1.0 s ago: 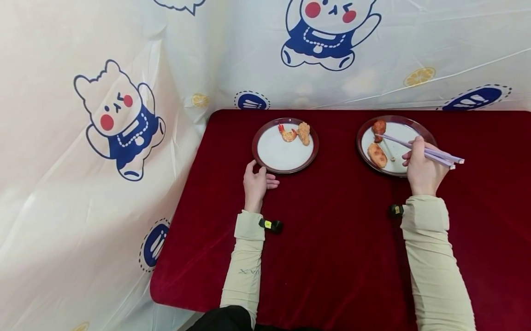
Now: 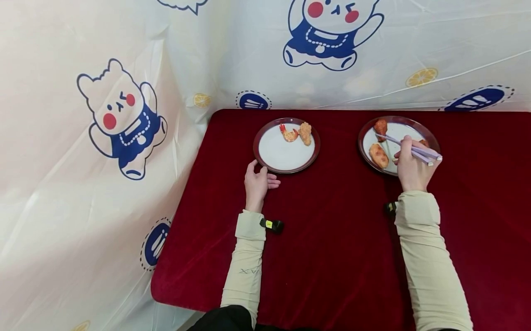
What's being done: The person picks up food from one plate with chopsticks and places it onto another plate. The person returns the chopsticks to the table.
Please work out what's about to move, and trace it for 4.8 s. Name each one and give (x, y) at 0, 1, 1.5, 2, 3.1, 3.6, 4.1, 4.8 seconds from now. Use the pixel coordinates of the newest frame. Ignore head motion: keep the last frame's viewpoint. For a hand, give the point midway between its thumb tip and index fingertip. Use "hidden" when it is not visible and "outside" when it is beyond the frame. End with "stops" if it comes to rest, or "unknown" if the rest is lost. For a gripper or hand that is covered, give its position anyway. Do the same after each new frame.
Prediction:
pair of lavender chopsticks: (408, 147) (410, 149) (413, 151) (415, 152) (409, 149) (393, 151) (368, 153) (337, 155)
reddish-brown chicken drumstick: (380, 129) (383, 129) (384, 129) (384, 129) (367, 117) (347, 116) (322, 120) (293, 126)
right hand: (396, 140) (401, 142) (401, 146) (404, 145) (397, 137) (380, 137) (354, 142) (323, 145)

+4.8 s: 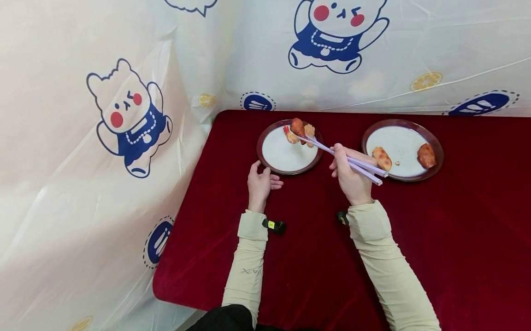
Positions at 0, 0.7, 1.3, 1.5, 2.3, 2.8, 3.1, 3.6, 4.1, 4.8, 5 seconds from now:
pair of lavender chopsticks: (341, 157) (323, 160) (310, 157) (305, 155) (302, 150) (302, 150) (303, 150) (310, 153) (324, 156) (338, 160) (342, 157)
reddish-brown chicken drumstick: (298, 128) (284, 141) (282, 145) (279, 144) stops
right hand: (327, 147) (306, 155) (295, 155) (291, 153) (286, 149) (287, 147) (288, 146) (295, 148) (310, 153) (325, 158) (330, 150)

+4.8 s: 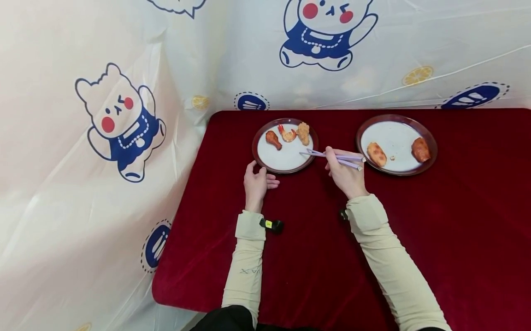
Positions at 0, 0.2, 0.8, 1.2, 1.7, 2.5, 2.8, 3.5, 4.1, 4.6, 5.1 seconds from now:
pair of lavender chopsticks: (332, 157) (336, 155) (393, 149) (446, 150) (458, 165) (447, 169) (455, 165) (473, 166) (467, 166) (468, 159) (453, 148)
dark brown chicken wing: (421, 150) (421, 150) (421, 150) (421, 150) (421, 150) (421, 148) (421, 148) (419, 149) (411, 144) (407, 137) (400, 129)
right hand: (319, 156) (323, 148) (379, 141) (433, 136) (449, 153) (438, 166) (449, 157) (476, 157) (453, 156) (457, 146) (446, 136)

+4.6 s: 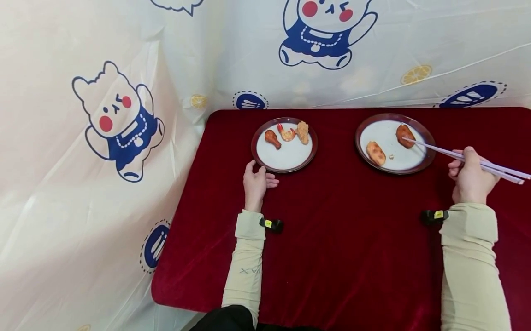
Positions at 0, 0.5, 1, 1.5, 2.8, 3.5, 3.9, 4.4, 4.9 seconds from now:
pair of lavender chopsticks: (466, 158) (452, 147) (442, 145) (447, 139) (423, 135) (433, 139) (429, 139) (431, 143) (434, 146)
dark brown chicken wing: (406, 136) (399, 128) (390, 127) (391, 127) (381, 125) stops
right hand: (456, 145) (444, 135) (432, 133) (438, 127) (409, 126) (425, 128) (419, 128) (422, 131) (425, 134)

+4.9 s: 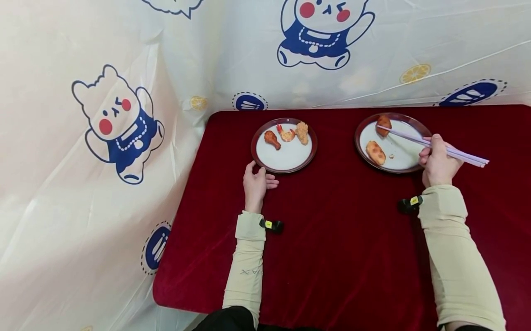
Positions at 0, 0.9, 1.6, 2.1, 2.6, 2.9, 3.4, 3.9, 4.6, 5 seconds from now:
pair of lavender chopsticks: (433, 145) (435, 148) (432, 151) (425, 152) (402, 151) (385, 152) (359, 155) (340, 159) (323, 162) (321, 160)
dark brown chicken wing: (383, 126) (386, 126) (382, 126) (373, 125) (347, 126) (331, 130) (307, 138) (292, 149) (278, 159) (273, 159)
right hand: (425, 133) (428, 136) (425, 139) (418, 140) (395, 141) (378, 143) (351, 145) (331, 151) (313, 154) (311, 153)

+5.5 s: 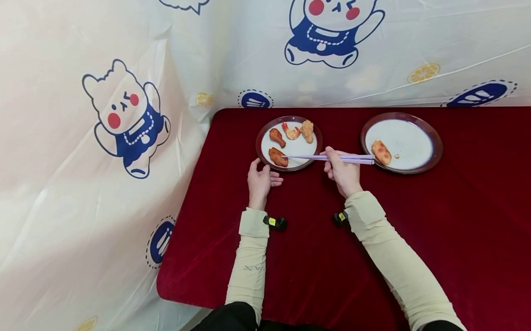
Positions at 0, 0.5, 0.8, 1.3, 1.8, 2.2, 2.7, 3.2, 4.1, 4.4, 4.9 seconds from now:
pair of lavender chopsticks: (329, 158) (370, 155) (412, 158) (422, 174) (414, 173) (414, 168) (442, 162) (454, 164) (456, 169) stops
golden grilled chicken wing: (381, 153) (381, 153) (381, 153) (381, 153) (385, 152) (387, 150) (388, 150) (393, 148) stops
right hand: (317, 149) (356, 144) (394, 148) (403, 167) (397, 165) (398, 160) (429, 151) (445, 151) (443, 155) stops

